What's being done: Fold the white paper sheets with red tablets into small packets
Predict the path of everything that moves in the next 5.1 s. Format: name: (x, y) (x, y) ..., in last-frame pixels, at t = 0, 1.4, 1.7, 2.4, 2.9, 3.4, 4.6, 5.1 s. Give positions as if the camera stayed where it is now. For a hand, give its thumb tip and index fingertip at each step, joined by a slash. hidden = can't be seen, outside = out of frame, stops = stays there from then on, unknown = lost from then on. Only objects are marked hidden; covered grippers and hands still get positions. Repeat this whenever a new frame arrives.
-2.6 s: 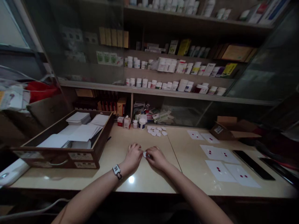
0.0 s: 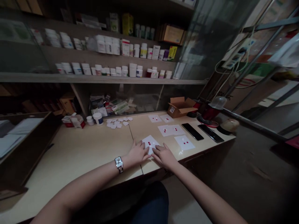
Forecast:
white paper sheet with red tablets: (150, 144) (86, 159) (85, 158) (90, 157) (89, 155) (90, 153) stops
left hand: (151, 156)/(150, 150) (96, 171)/(98, 162) (96, 172)/(98, 163) (94, 166)/(95, 166) (96, 163)/(96, 162) (93, 156)/(98, 153) (94, 153)/(99, 145) (94, 151)/(98, 144)
right hand: (152, 154)/(152, 151) (102, 161)/(103, 157) (101, 163)/(99, 160) (106, 164)/(103, 164) (105, 162)/(104, 162) (105, 154)/(105, 156) (104, 150)/(104, 152) (108, 151)/(105, 148)

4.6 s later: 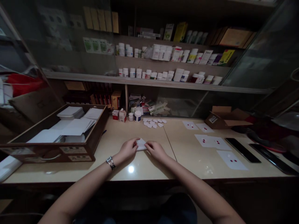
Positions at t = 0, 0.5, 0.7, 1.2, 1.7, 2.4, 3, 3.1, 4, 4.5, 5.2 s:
left hand: (137, 146)/(140, 140) (137, 144)/(139, 139) (137, 144)/(139, 141) (138, 145)/(140, 146) (143, 151)/(143, 144) (142, 153)/(142, 143) (142, 153)/(142, 142) (142, 152)/(142, 142) (142, 153)/(144, 150) (140, 153)/(144, 150) (141, 155)/(141, 156)
right hand: (145, 146)/(144, 147) (148, 147)/(144, 144) (148, 146)/(144, 144) (147, 147)/(145, 147) (144, 151)/(145, 150) (142, 153)/(147, 150) (142, 158)/(143, 147) (143, 157)/(143, 148) (144, 156)/(144, 152) (146, 155)/(142, 154) (147, 152)/(143, 152)

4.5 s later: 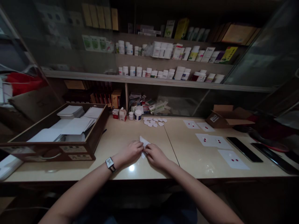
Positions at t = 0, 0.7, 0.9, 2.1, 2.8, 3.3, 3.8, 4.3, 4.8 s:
left hand: (141, 152)/(144, 149) (141, 155)/(142, 155) (143, 154)/(143, 154) (141, 144)/(141, 138) (140, 143)/(142, 138) (141, 150)/(145, 143) (143, 152)/(144, 143) (145, 154)/(144, 143) (144, 151)/(144, 144)
right hand: (147, 154)/(143, 153) (147, 151)/(143, 151) (147, 152)/(143, 151) (144, 144)/(146, 145) (145, 144)/(146, 145) (145, 143)/(145, 143) (142, 156)/(143, 145) (143, 155)/(145, 145) (148, 140)/(145, 137)

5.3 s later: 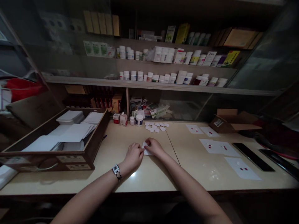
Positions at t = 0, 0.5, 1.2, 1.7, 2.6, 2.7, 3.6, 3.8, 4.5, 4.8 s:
white paper sheet with red tablets: (146, 149) (145, 148) (144, 146) (140, 138) (141, 141) stops
left hand: (144, 151)/(144, 153) (142, 151)/(140, 143) (144, 150)/(142, 146) (142, 142)/(139, 146) (145, 146)/(142, 146) stops
right hand: (146, 147)/(146, 143) (144, 147)/(145, 143) (144, 145)/(145, 144) (143, 141)/(144, 140) (144, 145)/(143, 142) (143, 145)/(144, 143) (144, 146)/(144, 145) (144, 146)/(142, 145) (171, 182)/(174, 180) (174, 179)/(172, 179)

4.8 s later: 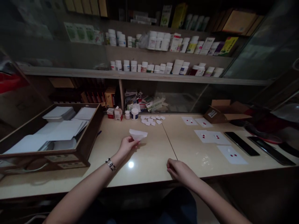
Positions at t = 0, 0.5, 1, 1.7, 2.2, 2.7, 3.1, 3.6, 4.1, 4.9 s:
white paper sheet with red tablets: (138, 135) (135, 135) (136, 133) (139, 137) (139, 142) (140, 144) (138, 143) (138, 143) (138, 137) (139, 134)
left hand: (141, 141)/(139, 141) (141, 141)/(139, 141) (141, 140)/(139, 138) (138, 137)/(138, 137) (139, 139)/(137, 141) (139, 141)/(137, 143) (137, 140)/(137, 141) (138, 141)/(137, 142) (135, 136)/(134, 138) (138, 138)/(136, 140)
right hand: (170, 170)/(169, 170) (138, 134)/(138, 134) (142, 137)/(140, 137) (139, 139)/(138, 137) (139, 140)/(139, 139) (140, 140)/(138, 140) (141, 141)/(136, 142) (141, 141)/(136, 141) (138, 136)/(140, 130) (137, 139)/(138, 140)

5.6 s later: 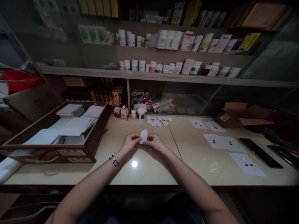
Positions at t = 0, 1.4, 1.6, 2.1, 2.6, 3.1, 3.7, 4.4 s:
white paper sheet with red tablets: (144, 136) (144, 140) (144, 141) (144, 142) (146, 146) (146, 146) (146, 142) (148, 142)
left hand: (144, 138)/(141, 138) (145, 141)/(141, 142) (144, 141)/(141, 142) (145, 143)/(142, 142) (144, 145)/(144, 145) (144, 151)/(146, 152) (143, 150)/(146, 151) (144, 151)/(147, 149)

